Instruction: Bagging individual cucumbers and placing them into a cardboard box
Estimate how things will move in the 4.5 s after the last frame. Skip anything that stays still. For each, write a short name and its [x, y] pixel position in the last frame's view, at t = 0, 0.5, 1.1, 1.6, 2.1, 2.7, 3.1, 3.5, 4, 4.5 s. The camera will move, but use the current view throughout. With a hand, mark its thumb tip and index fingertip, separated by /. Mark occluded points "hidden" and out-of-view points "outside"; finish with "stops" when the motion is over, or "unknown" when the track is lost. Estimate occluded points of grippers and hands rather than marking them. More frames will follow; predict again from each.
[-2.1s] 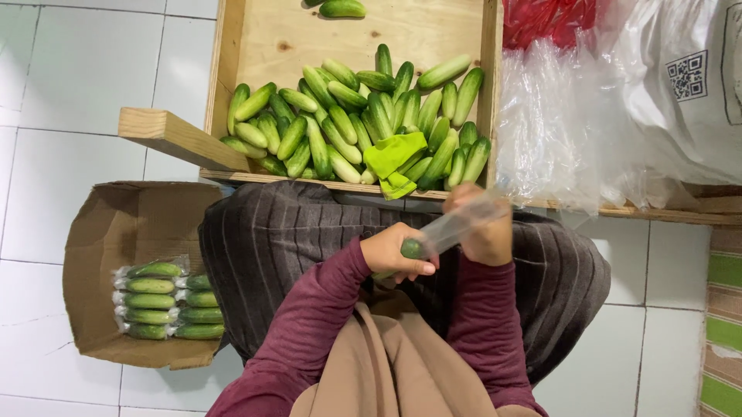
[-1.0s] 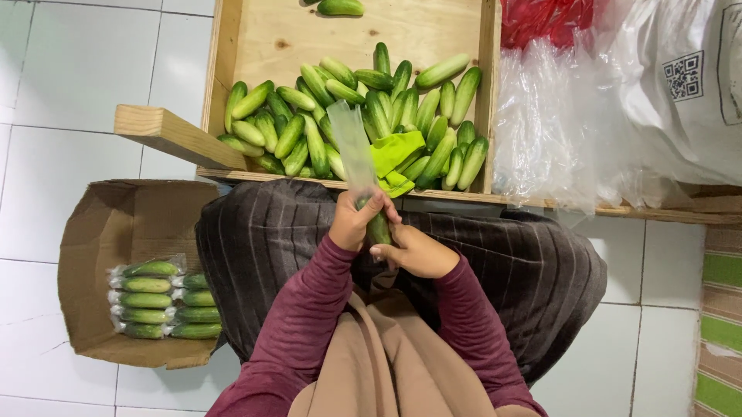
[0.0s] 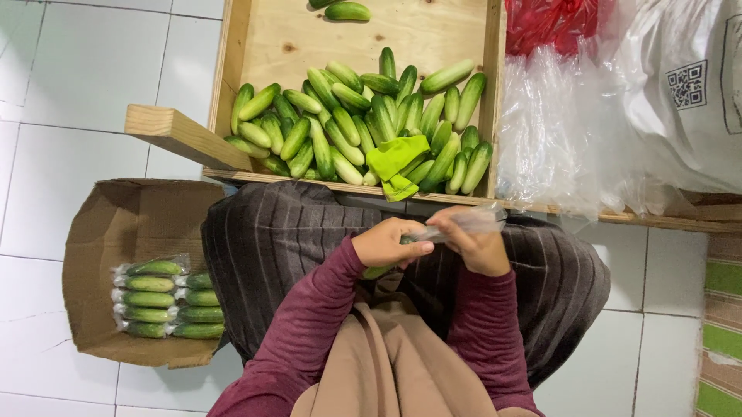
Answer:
cucumber in clear plastic bag: [388, 257] [389, 254] [453, 252] [420, 190] [404, 211] [408, 228] [411, 226] [420, 228] [416, 232] [401, 238]
left hand: [433, 249]/[420, 257] [420, 239]/[423, 235] [423, 217]/[423, 207] [392, 176]/[386, 173] [392, 194]/[393, 191] [402, 201]/[403, 199] [421, 214]/[415, 204] [418, 214]/[413, 208] [412, 213]/[407, 210] [400, 196]/[400, 190]
right hand: [434, 215]/[430, 216] [473, 210]/[468, 207] [450, 194]/[448, 190] [387, 206]/[391, 203] [399, 205]/[387, 206] [409, 200]/[407, 203] [418, 199]/[419, 196] [416, 202]/[411, 194] [411, 209]/[410, 189] [402, 206]/[407, 197]

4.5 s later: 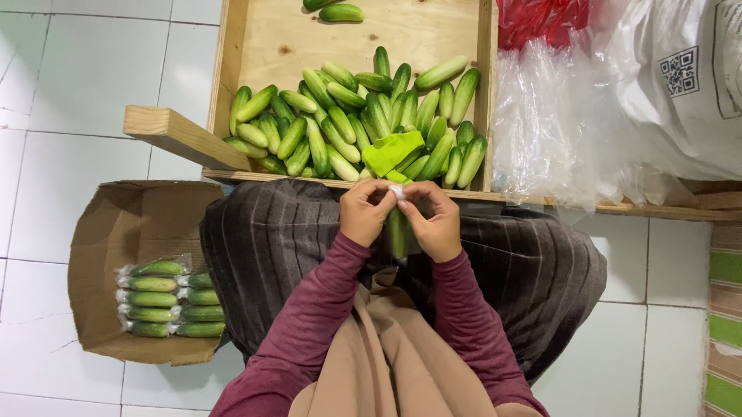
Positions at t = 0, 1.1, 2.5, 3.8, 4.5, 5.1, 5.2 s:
cucumber in clear plastic bag: [397, 232] [406, 241] [134, 273] [157, 263] stops
left hand: [394, 191]/[395, 186] [421, 215]/[419, 189] [81, 283]/[84, 278] [193, 286]/[184, 278] [202, 255]/[181, 243] [395, 229]/[388, 199] [412, 219]/[409, 191]
right hand: [396, 200]/[401, 191] [435, 183]/[432, 188] [143, 285]/[152, 267] [178, 269]/[168, 253] [149, 248]/[137, 220] [415, 186]/[415, 179] [412, 188]/[414, 176]

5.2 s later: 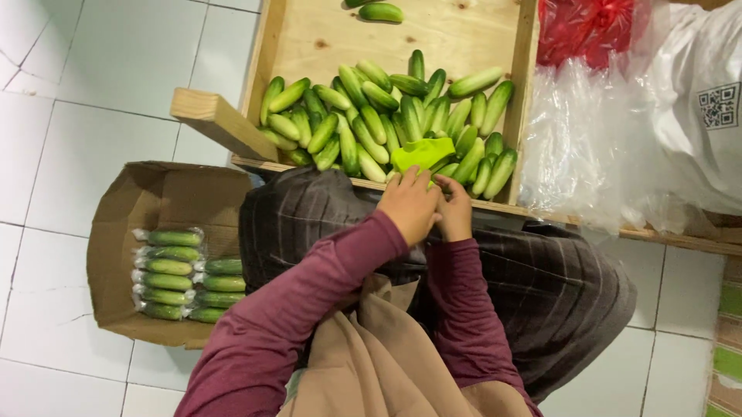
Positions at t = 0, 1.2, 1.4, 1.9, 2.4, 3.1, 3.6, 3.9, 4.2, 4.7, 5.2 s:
lime green cloth: [422, 156] [425, 181] [418, 174] [419, 173] [417, 172] [428, 172] [450, 183] [412, 186] [431, 173] [408, 183] [425, 176]
pale green cucumber: [354, 85] [354, 85] [352, 86] [347, 89] [342, 92] [443, 101] [415, 178] [411, 172] [418, 193] [409, 170] [418, 185]
left hand: [437, 217]/[435, 189] [417, 156]/[416, 152] [372, 98]/[369, 96] [356, 80]/[332, 64] [367, 88]/[347, 76] [448, 93]/[447, 91] [412, 155]/[417, 154] [397, 153]/[405, 155] [415, 173]/[425, 179] [401, 146]/[411, 152] [417, 157]/[424, 161]
right hand: [435, 187]/[437, 176] [419, 181]/[424, 167] [418, 183]/[423, 165] [417, 180]/[425, 166] [418, 179]/[424, 167] [425, 180]/[431, 167] [444, 179]/[454, 164] [410, 201]/[406, 195] [421, 180]/[434, 188] [404, 188]/[403, 164] [420, 182]/[434, 151]

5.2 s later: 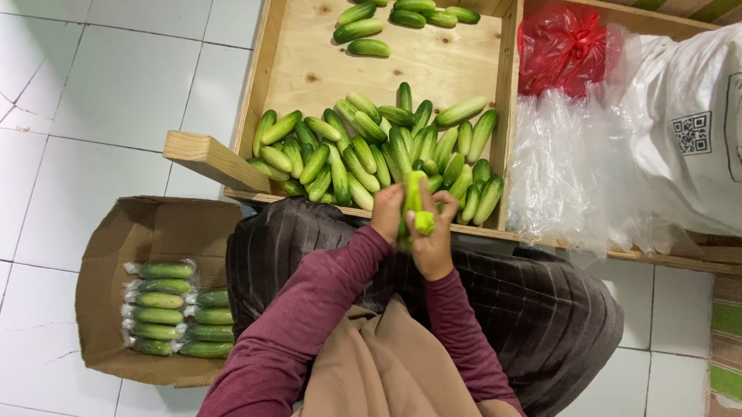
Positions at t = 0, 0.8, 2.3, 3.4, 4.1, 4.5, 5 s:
lime green cloth: [417, 205] [401, 217] [409, 215] [414, 208] [440, 202] [417, 205] [409, 211]
pale green cucumber: [410, 211] [401, 191] [405, 205] [408, 213] [418, 217] [409, 209] [407, 205]
left hand: [409, 184]/[416, 188] [391, 170]/[396, 171] [395, 177]/[397, 173] [404, 186]/[412, 189] [419, 192]/[424, 192] [407, 182]/[415, 180] [399, 178]/[405, 176]
right hand: [412, 212]/[425, 181] [392, 223]/[397, 200] [403, 218]/[401, 206] [406, 214]/[416, 203] [434, 205]/[438, 186] [409, 214]/[416, 191] [401, 220]/[406, 196]

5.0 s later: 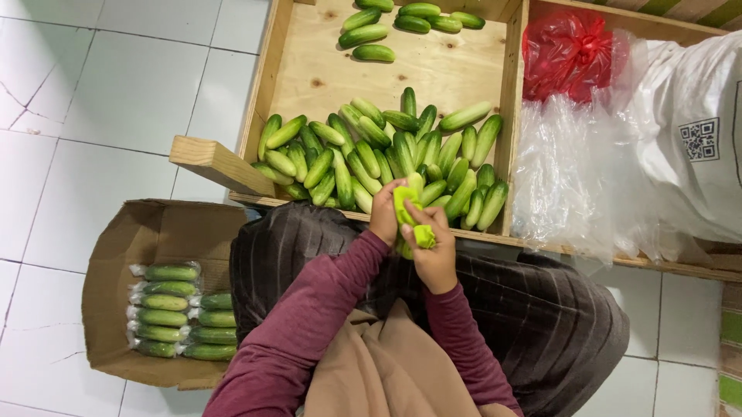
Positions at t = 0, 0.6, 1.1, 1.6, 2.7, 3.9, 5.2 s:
lime green cloth: [412, 217] [431, 211] [446, 209] [433, 210] [431, 209] [423, 212] [411, 212]
pale green cucumber: [410, 210] [414, 217] [422, 226] [414, 223] [412, 221] [409, 219] [406, 210]
left hand: [402, 183]/[408, 181] [409, 188]/[415, 186] [427, 200]/[428, 195] [412, 191]/[417, 190] [414, 187]/[419, 187] [408, 192]/[414, 192] [397, 186]/[405, 183]
right hand: [404, 225]/[409, 201] [420, 214]/[426, 195] [439, 209]/[451, 190] [424, 213]/[430, 195] [419, 215]/[431, 194] [413, 215]/[420, 196] [403, 224]/[413, 195]

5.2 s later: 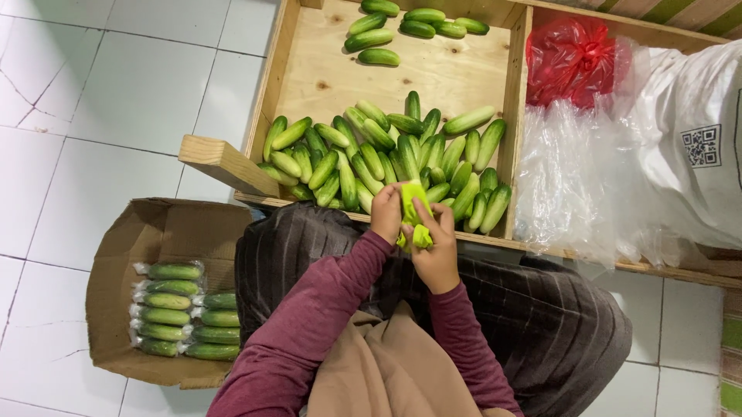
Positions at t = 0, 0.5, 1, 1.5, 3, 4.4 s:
lime green cloth: [415, 213] [441, 210] [424, 214] [409, 224] [413, 228] [448, 210]
pale green cucumber: [409, 212] [418, 223] [412, 216] [404, 212] [405, 210] [418, 228]
left hand: [401, 188]/[409, 185] [419, 199]/[424, 199] [407, 198]/[414, 198] [394, 189]/[399, 189] [402, 186]/[407, 182] [427, 200]/[430, 199]
right hand: [407, 224]/[417, 196] [438, 215]/[446, 194] [422, 219]/[424, 197] [407, 227]/[405, 206] [406, 230]/[407, 210] [447, 209]/[452, 192]

